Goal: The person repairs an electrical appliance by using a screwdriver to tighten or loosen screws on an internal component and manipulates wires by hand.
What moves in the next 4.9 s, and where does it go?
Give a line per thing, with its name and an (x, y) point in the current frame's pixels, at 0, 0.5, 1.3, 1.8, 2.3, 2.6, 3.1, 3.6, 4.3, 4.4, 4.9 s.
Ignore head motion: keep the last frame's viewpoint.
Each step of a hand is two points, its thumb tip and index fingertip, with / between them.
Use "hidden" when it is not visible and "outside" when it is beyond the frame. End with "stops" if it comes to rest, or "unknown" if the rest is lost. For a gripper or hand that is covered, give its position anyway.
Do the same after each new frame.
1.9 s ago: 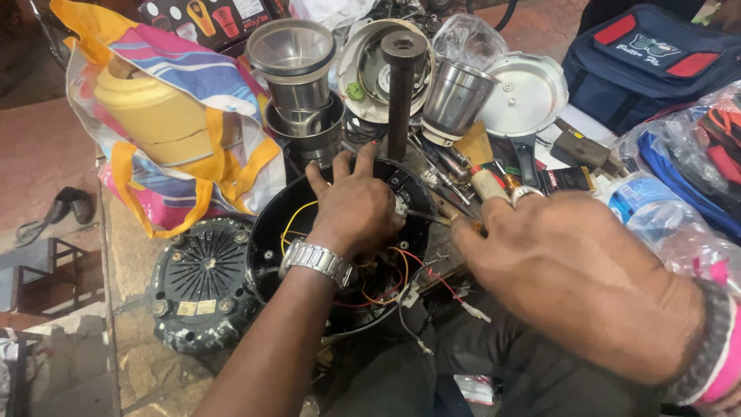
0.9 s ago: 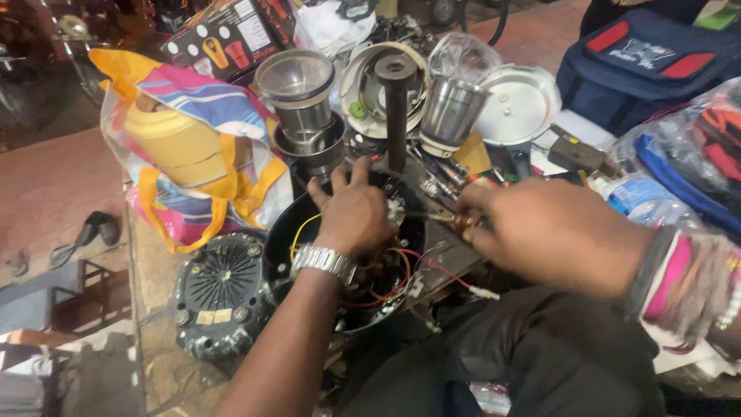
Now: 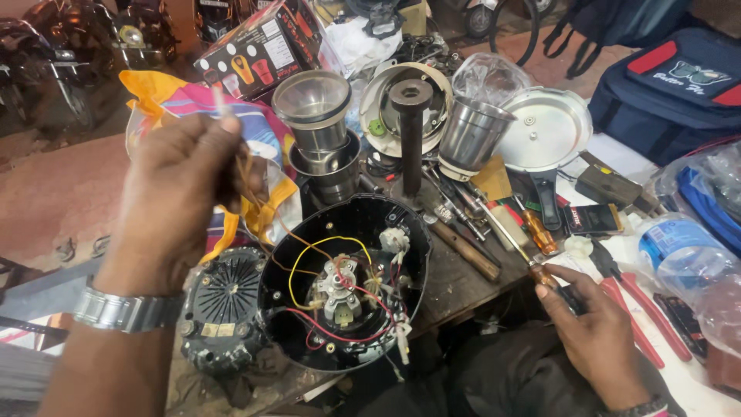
screwdriver with amber and black handle: (535, 269) (530, 272) (521, 280) (519, 277) (515, 278) (512, 277) (513, 280) (508, 282) stops
brown wire: (264, 246) (317, 201) (337, 203) stops
red wire with white sleeved end: (386, 308) (386, 308) (382, 291) (343, 199) (382, 226) (390, 226) (401, 228) stops
long pinkish-red wire: (332, 335) (332, 335) (332, 335) (332, 335) (332, 335) (332, 335) (332, 335) (347, 294) (336, 263) (335, 261) (367, 315)
left hand: (235, 118)/(244, 150) (270, 118)/(282, 134) (359, 293)/(390, 255) (335, 202)/(337, 201) (376, 227)/(380, 219) (319, 179)/(325, 171) (332, 317)/(337, 308) (337, 302)/(333, 289) (321, 266)/(316, 269) (319, 263)/(312, 265) (349, 327)/(353, 316)
right hand: (543, 296)/(550, 271) (537, 296)/(547, 271) (533, 305)/(541, 279) (529, 300)/(538, 280) (526, 303)/(532, 279) (522, 302)/(530, 280) (524, 306)/(534, 282) (520, 307)/(529, 283) (520, 308)/(527, 279) stops

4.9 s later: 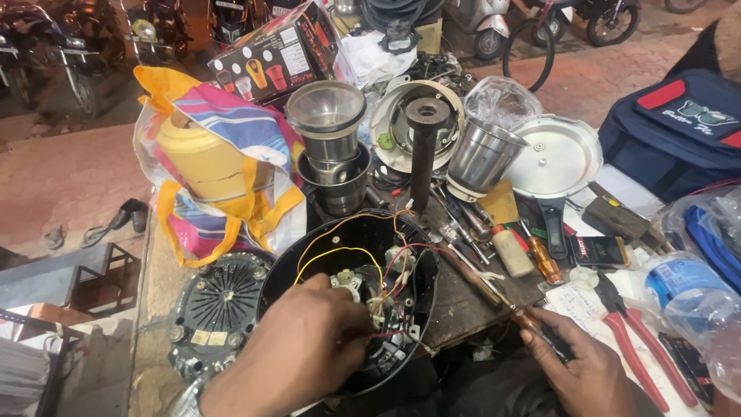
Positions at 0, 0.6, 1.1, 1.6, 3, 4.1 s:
long pinkish-red wire: (377, 336) (382, 349) (384, 358) (381, 360) (326, 316) (369, 351)
left hand: (357, 347)/(362, 335) (355, 391)/(362, 374) (378, 415)/(374, 364) (369, 395)/(367, 366) (297, 329)/(294, 315) (361, 390)/(361, 378)

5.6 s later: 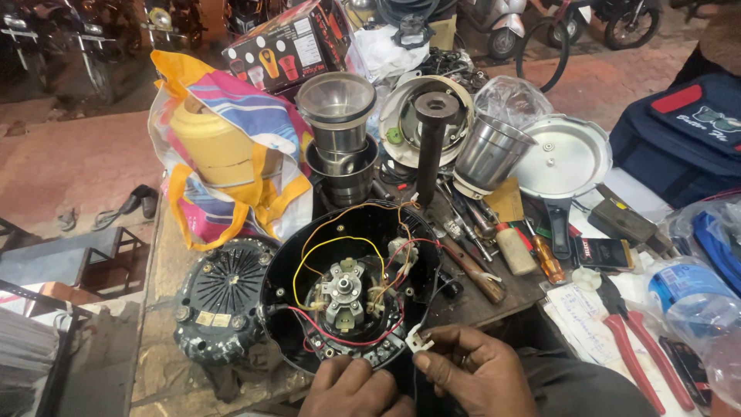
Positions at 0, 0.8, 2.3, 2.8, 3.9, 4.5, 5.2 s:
small white plastic connector: (418, 339) (419, 340) (454, 322) (459, 322) (447, 342) (437, 340) (434, 336)
short black wire: hidden hidden (421, 348) (439, 336) (429, 338) (433, 308) (433, 301)
left hand: (400, 413)/(399, 408) (428, 359)/(417, 311) (435, 360)/(417, 326) (427, 355)/(428, 332) (423, 346)/(433, 327) (419, 339)/(422, 326) (419, 335)/(417, 335)
right hand: (424, 362)/(422, 341) (449, 343)/(438, 334) (453, 335)/(450, 307) (457, 336)/(452, 312) (460, 337)/(451, 321) (451, 333)/(441, 330) (437, 355)/(430, 323)

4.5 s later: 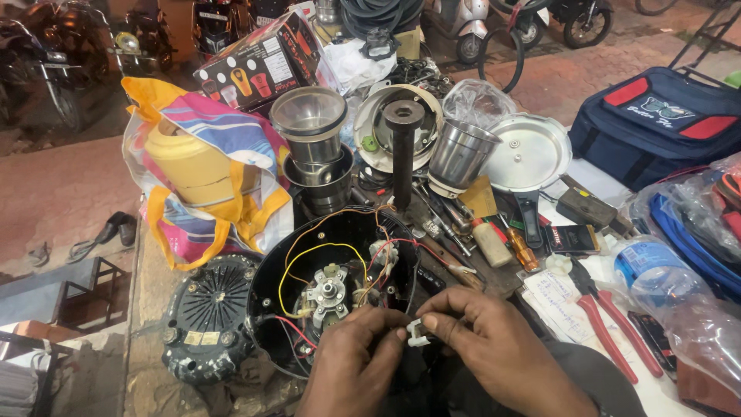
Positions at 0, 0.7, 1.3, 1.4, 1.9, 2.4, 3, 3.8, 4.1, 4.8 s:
small white plastic connector: (417, 334) (414, 330) (413, 344) (411, 344) (412, 338) (415, 341) (407, 355) (468, 355) (477, 358) hidden
short black wire: (411, 303) (410, 297) (409, 304) (409, 305) (412, 303) (410, 304) (411, 304) (222, 308) (147, 309) (136, 293)
left hand: (399, 334)/(402, 322) (399, 331)/(397, 331) (398, 340)/(393, 336) (396, 342)/(397, 335) (398, 337)/(401, 331) (401, 343)/(406, 337) (391, 342)/(391, 339) (136, 327)/(156, 323) (91, 311)/(115, 304) (55, 283)/outside
right hand: (429, 325)/(420, 324) (418, 348)/(410, 318) (419, 365)/(408, 333) (422, 370)/(409, 330) (433, 344)/(428, 323) (437, 343)/(425, 318) (410, 377)/(406, 335) (458, 368)/(458, 345) (471, 370)/(468, 345) (550, 336)/(555, 310)

